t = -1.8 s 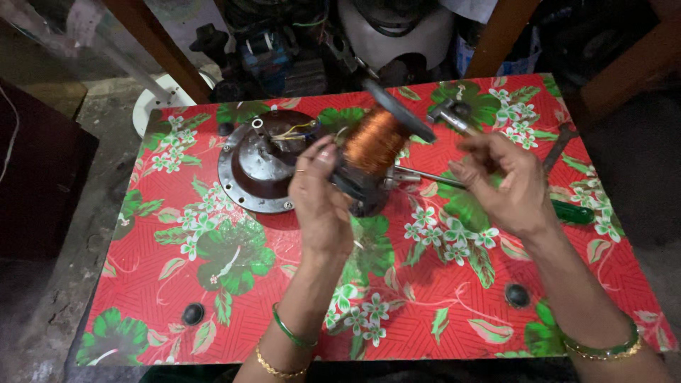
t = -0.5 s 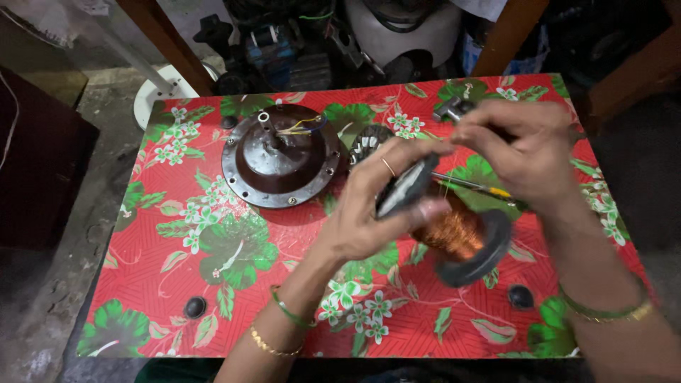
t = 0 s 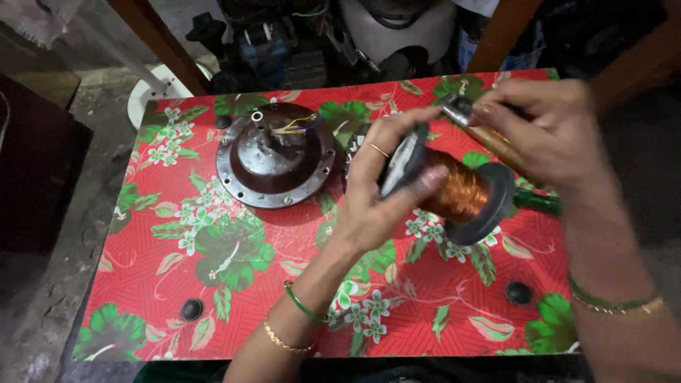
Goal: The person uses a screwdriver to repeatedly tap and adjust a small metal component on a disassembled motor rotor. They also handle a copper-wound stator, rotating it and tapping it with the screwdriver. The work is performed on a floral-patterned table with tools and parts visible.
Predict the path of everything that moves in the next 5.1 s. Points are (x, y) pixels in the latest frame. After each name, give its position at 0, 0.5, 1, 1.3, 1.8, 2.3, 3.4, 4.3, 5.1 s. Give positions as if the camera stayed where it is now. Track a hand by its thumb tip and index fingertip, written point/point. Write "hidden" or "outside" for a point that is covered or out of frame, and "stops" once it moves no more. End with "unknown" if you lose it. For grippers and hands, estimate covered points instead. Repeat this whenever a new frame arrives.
spool of copper wire: (450, 187) (458, 197) (453, 188) (408, 137) (414, 144) (412, 126) (471, 113) (446, 128) (446, 128)
slotted motor stator with shaft: (359, 154) (359, 154) (359, 154) (359, 154) (359, 154) (359, 154) (359, 154) (378, 162) (381, 158)
left hand: (434, 175)/(420, 114) (440, 179)/(427, 118) (437, 172)/(420, 113) (415, 152)/(381, 99) (422, 162)/(392, 109) (407, 134)/(360, 100) (478, 142)/(460, 17) (405, 207)/(376, 117) (405, 202)/(374, 121)
right hand: (475, 120)/(469, 128) (453, 120)/(448, 126) (457, 132)/(451, 134) (447, 209)/(440, 203) (465, 185)/(461, 190) (427, 206)/(431, 206) (447, 138)/(455, 112) (434, 158)/(439, 139) (405, 168)/(407, 167)

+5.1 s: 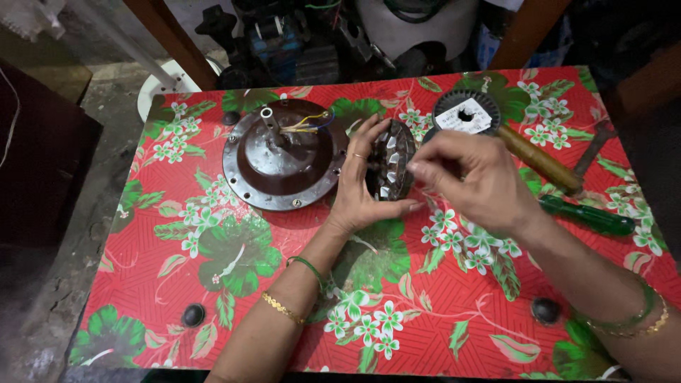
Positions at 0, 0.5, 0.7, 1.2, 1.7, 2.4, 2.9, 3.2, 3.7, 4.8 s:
right hand: (418, 172)/(419, 171) (468, 161)/(483, 132) (454, 150)/(462, 127) (417, 194)/(419, 189) (486, 163)/(499, 153) (423, 191)/(428, 187) (407, 192)/(410, 185) (400, 202)/(395, 194) (490, 122)/(493, 121) (423, 186)/(425, 176)

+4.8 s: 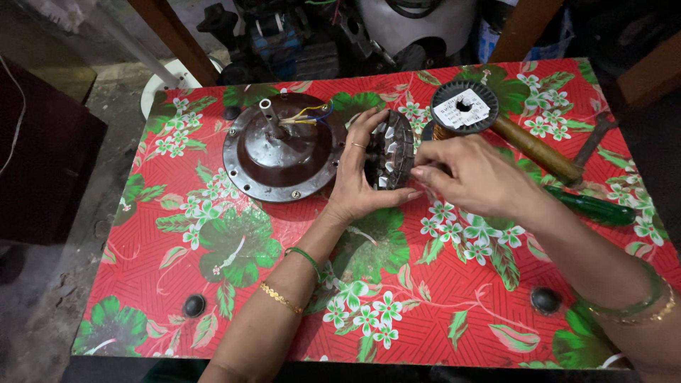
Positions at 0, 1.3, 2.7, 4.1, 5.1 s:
right hand: (417, 177)/(420, 167) (416, 169)/(411, 137) (417, 174)/(415, 124) (490, 134)/(493, 128) (420, 159)/(411, 155)

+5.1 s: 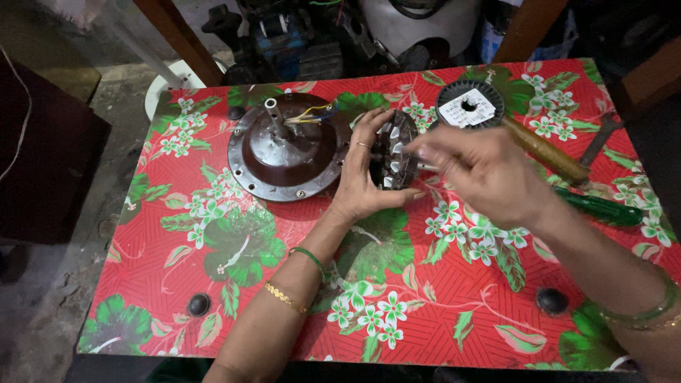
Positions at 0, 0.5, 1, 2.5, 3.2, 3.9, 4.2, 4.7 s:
left hand: (417, 197)/(388, 112) (423, 203)/(391, 113) (424, 208)/(401, 117) (424, 205)/(396, 114) (423, 202)/(395, 115) (423, 205)/(392, 113) (424, 205)/(392, 114) (405, 163)/(392, 112)
right hand: (428, 157)/(419, 152) (472, 115)/(472, 115) (509, 129)/(506, 97) (482, 133)/(476, 145) (433, 172)/(435, 138) (468, 153)/(483, 170) (499, 131)/(508, 156) (488, 137)/(498, 139)

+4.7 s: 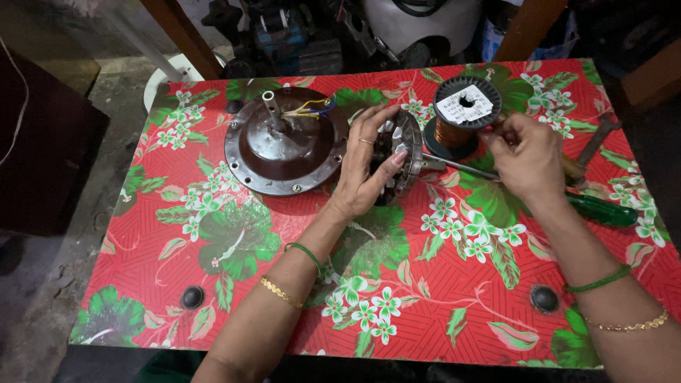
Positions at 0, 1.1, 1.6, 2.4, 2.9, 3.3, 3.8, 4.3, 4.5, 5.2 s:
left hand: (404, 159)/(392, 108) (406, 160)/(394, 108) (400, 154)/(392, 109) (401, 155)/(391, 108) (418, 213)/(395, 110) (417, 215)/(395, 107) (414, 209)/(395, 105) (416, 207)/(394, 105) (416, 200)/(394, 108) (420, 179)/(399, 117)
right hand: (487, 135)/(497, 137) (424, 179)/(428, 172) (408, 189)/(414, 184) (483, 120)/(491, 129) (497, 125)/(508, 121) (428, 178)/(446, 127) (423, 179)/(425, 176) (459, 148)/(462, 154) (475, 139)/(479, 145) (526, 102)/(530, 109)

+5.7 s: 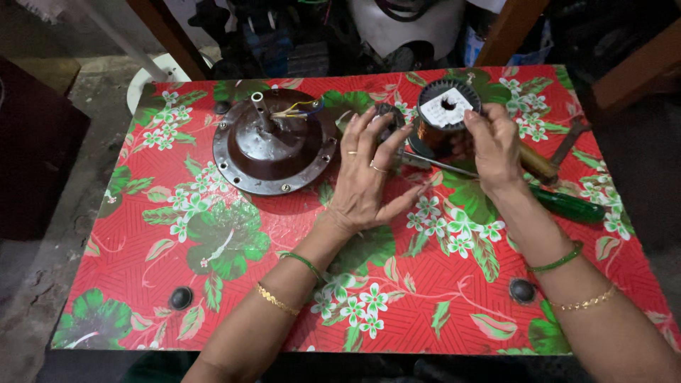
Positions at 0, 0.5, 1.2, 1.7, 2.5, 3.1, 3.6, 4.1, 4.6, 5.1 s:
spool of copper wire: (443, 117) (442, 175) (454, 151) (429, 141) (442, 168) (388, 118) (435, 210) (436, 177) (415, 137) (413, 222)
slotted motor stator with shaft: (386, 136) (386, 123) stops
left hand: (425, 189)/(408, 125) (446, 218)/(467, 151) (443, 235)/(395, 136) (430, 223)/(371, 134) (401, 222)/(384, 131) (427, 178)/(359, 118) (389, 201)/(413, 125) (443, 231)/(421, 141) (402, 173)/(357, 103) (435, 189)/(434, 162)
right hand: (470, 113)/(470, 111) (470, 166)/(466, 153) (485, 195)/(451, 103) (437, 184)/(426, 177) (425, 193)/(414, 156) (479, 195)/(470, 194) (447, 171)/(444, 176) (474, 190)/(477, 188) (425, 217)/(428, 212) (428, 179)/(426, 182)

